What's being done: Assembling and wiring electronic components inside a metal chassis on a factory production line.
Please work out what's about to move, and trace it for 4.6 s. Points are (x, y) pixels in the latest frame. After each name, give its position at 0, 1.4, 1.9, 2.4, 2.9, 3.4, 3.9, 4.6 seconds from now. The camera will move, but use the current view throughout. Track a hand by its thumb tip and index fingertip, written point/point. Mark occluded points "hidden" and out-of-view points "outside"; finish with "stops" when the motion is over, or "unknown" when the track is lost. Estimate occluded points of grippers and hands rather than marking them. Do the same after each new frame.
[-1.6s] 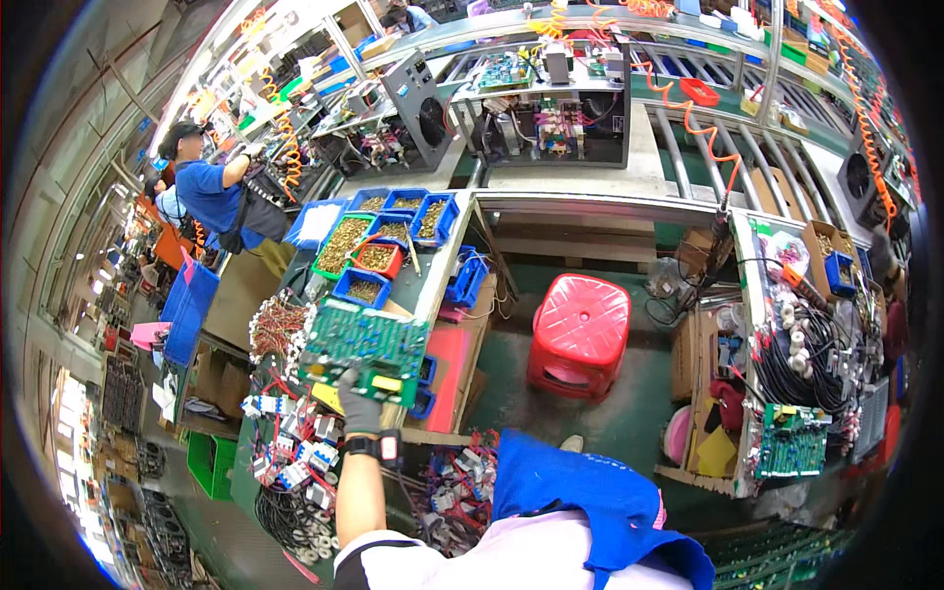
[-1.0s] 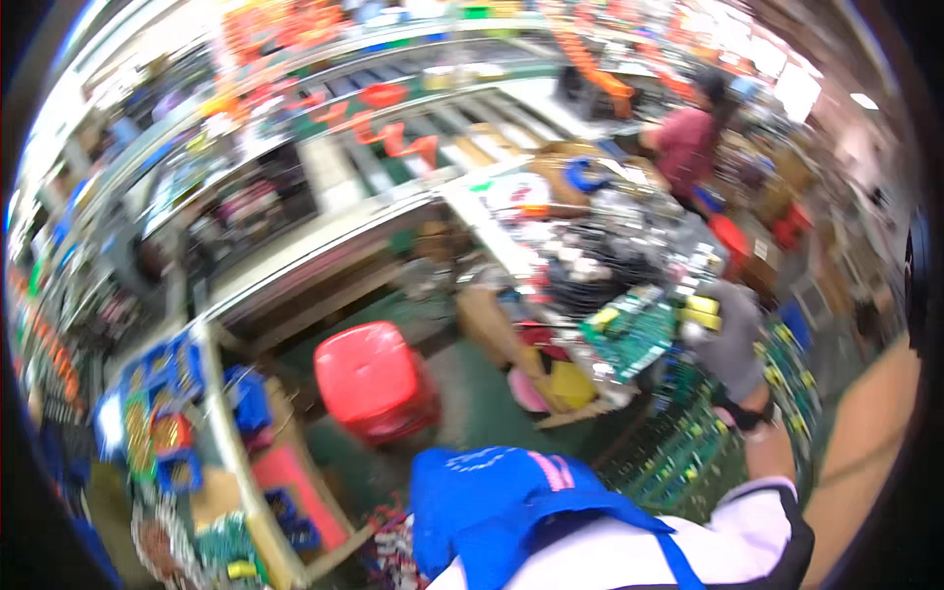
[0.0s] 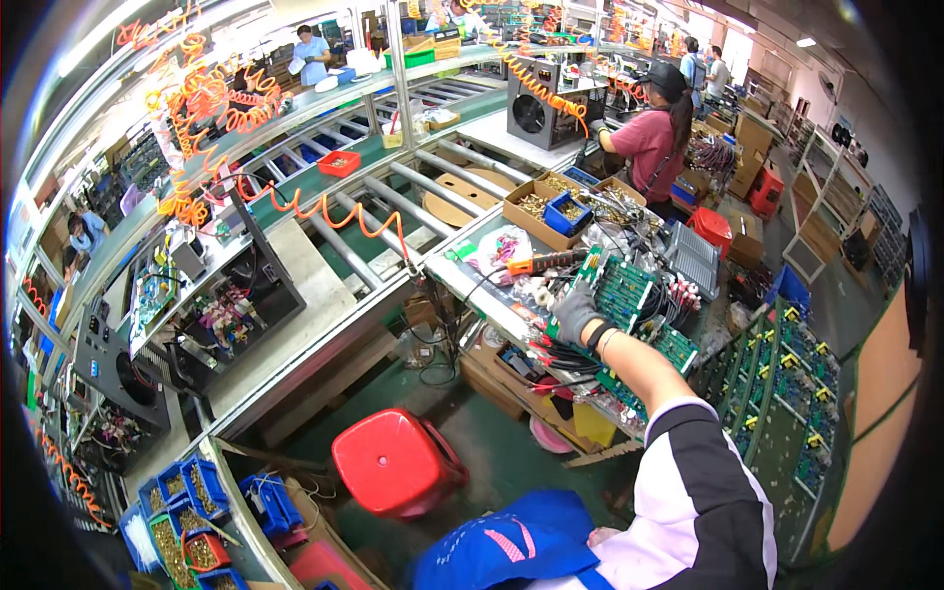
green circuit board: (608, 299) hidden (591, 315) stops
left hand: (307, 448)/(309, 448) outside (322, 417)/(303, 395) (356, 387)/(344, 370) (399, 397)/(389, 393) (415, 364)/(407, 369) (444, 354)/(442, 368) (471, 341)/(469, 356)
right hand: (563, 333)/(565, 320) (428, 458)/(418, 441) (414, 471)/(415, 460) (569, 510)/(577, 513) (569, 459)/(571, 459) (607, 503)/(606, 512) (686, 404)/(685, 413) (682, 393)/(658, 414)

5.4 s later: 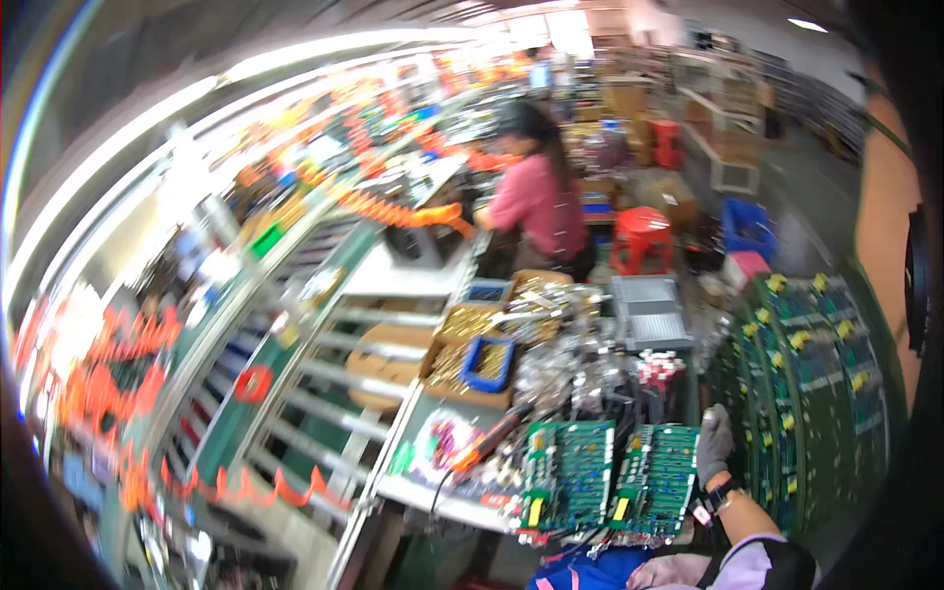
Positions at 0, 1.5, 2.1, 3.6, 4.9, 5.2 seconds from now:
right hand: (711, 415)/(715, 407) outside unknown

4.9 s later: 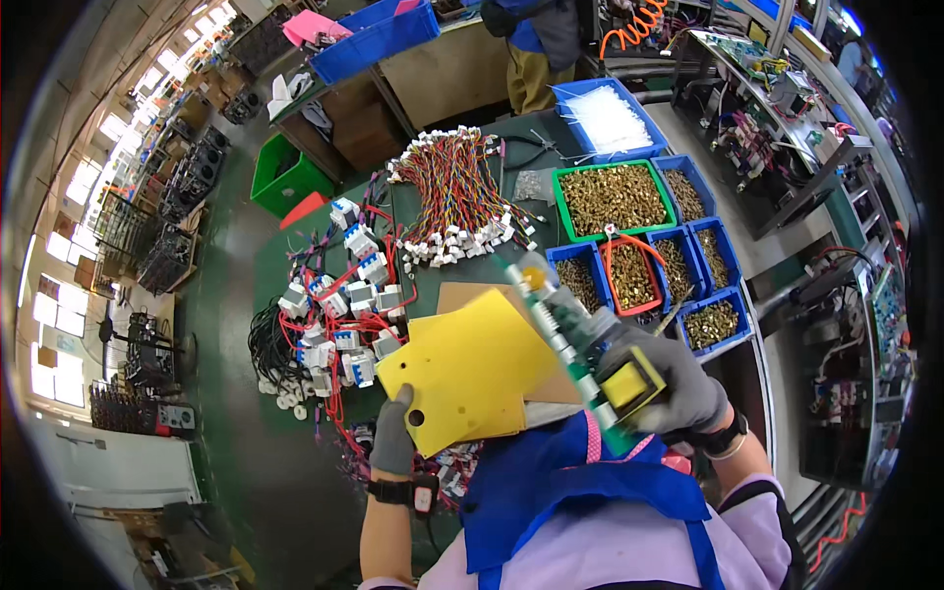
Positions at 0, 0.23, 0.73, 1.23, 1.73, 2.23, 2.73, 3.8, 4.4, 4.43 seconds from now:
green circuit board: (578, 351) (502, 370) (488, 366) (525, 342) (538, 382) (506, 357) (532, 371) (547, 382) (520, 385) (518, 384)
yellow insulating sheet: (469, 372) (489, 344) (455, 357) (503, 336) (497, 431) (443, 350) (475, 381) (484, 392) hidden hidden
left hand: (402, 388)/(420, 381) (433, 370)/(457, 362) (427, 377)/(451, 368) (527, 451)/(519, 388) (444, 375)/(478, 339) (386, 278)/(454, 265) (451, 291)/(494, 272) (493, 338)/(529, 288) (491, 367)/(488, 305) (485, 366)/(480, 306)
right hand: (636, 425)/(612, 375) (550, 458)/(527, 415) (506, 453)/(498, 402) (521, 408)/(531, 355) (556, 327)/(570, 227) (575, 366)/(546, 324) (579, 398)/(568, 334) (583, 413)/(600, 345) (559, 428)/(576, 366) (554, 425)/(571, 362)

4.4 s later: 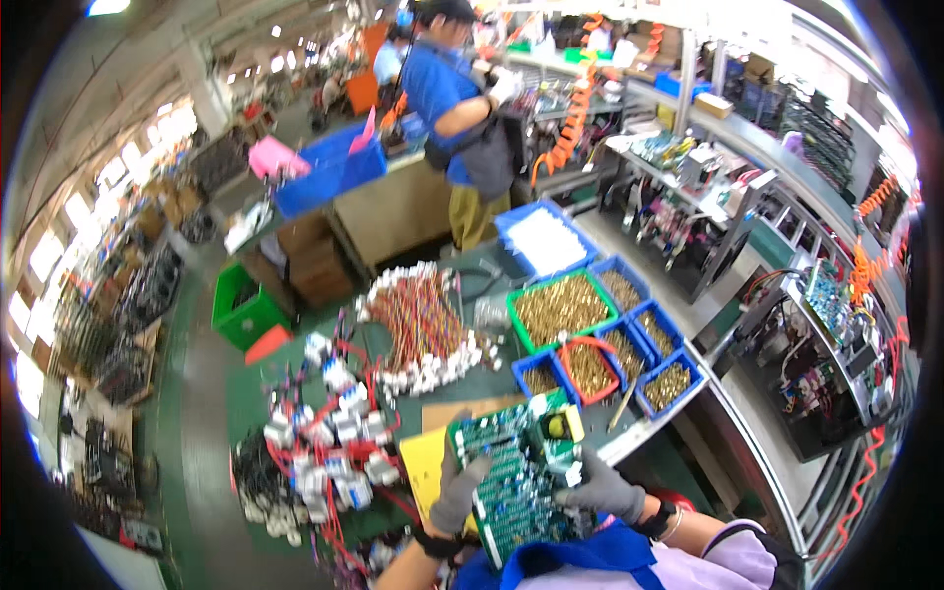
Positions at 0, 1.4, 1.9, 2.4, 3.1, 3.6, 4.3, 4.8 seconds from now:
green circuit board: (519, 472) (488, 457) (477, 464) (472, 451) stops
left hand: (488, 463)/(473, 417) (449, 514)/(420, 497) (442, 517)/(411, 500) (413, 504)/(392, 481) (654, 541)/(658, 517) (576, 499)/(578, 492) (662, 441)/(661, 432) (719, 410)/(711, 406)
right hand: (556, 500)/(557, 449) (504, 462)/(510, 441) (486, 467)/(525, 426) (532, 487)/(555, 455) (671, 514)/(662, 510) (763, 487)/(757, 499) (739, 450)/(753, 431) (817, 391)/(836, 374)

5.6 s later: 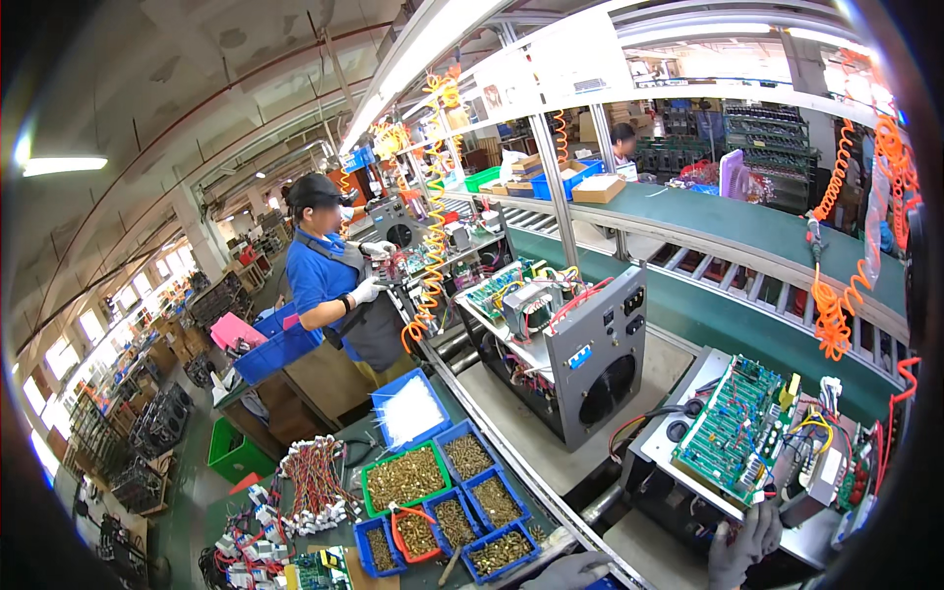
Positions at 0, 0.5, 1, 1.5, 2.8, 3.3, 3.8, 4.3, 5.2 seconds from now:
left hand: (604, 576)/(611, 566) (595, 559)/(597, 550) (605, 553)/(611, 540) (618, 549)/(620, 538) (669, 487)/(655, 432) (668, 498)/(654, 445) (659, 489)/(656, 453) (597, 450)/(600, 450) (603, 349)/(629, 364)
right hand: (728, 524)/(755, 503) (731, 535)/(763, 506) (726, 526)/(755, 506) (727, 529)/(753, 506) (801, 533)/(832, 506) (820, 485)/(846, 456) (827, 490)/(833, 471) stops

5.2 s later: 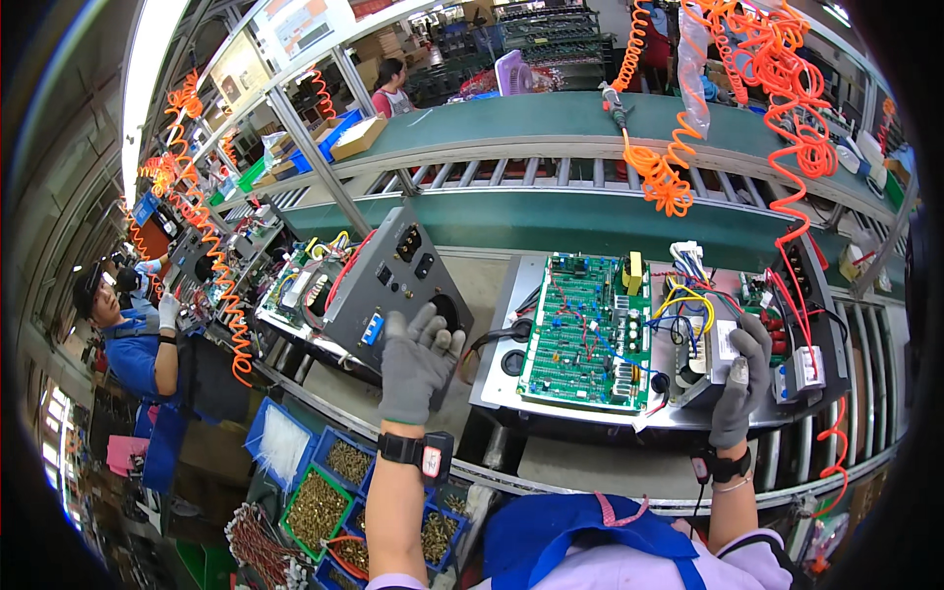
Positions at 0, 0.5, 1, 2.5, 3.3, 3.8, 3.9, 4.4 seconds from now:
multicolored wire harness with white connector: (485, 339) (482, 357) (457, 392) (511, 377) (501, 400) (497, 402) (495, 402) (515, 373)
left hand: (392, 313)/(431, 314) (460, 369)/(482, 373) (412, 374)/(416, 355) (515, 371)/(491, 390) (510, 371)/(487, 397) (511, 376)/(485, 395) stops
right hand: (739, 363)/(735, 337) (739, 368)/(736, 342) (748, 369)/(744, 340) (728, 374)/(726, 357) (724, 374)/(726, 357) (722, 377)/(726, 361) (725, 379)/(728, 363) (717, 387)/(729, 365)

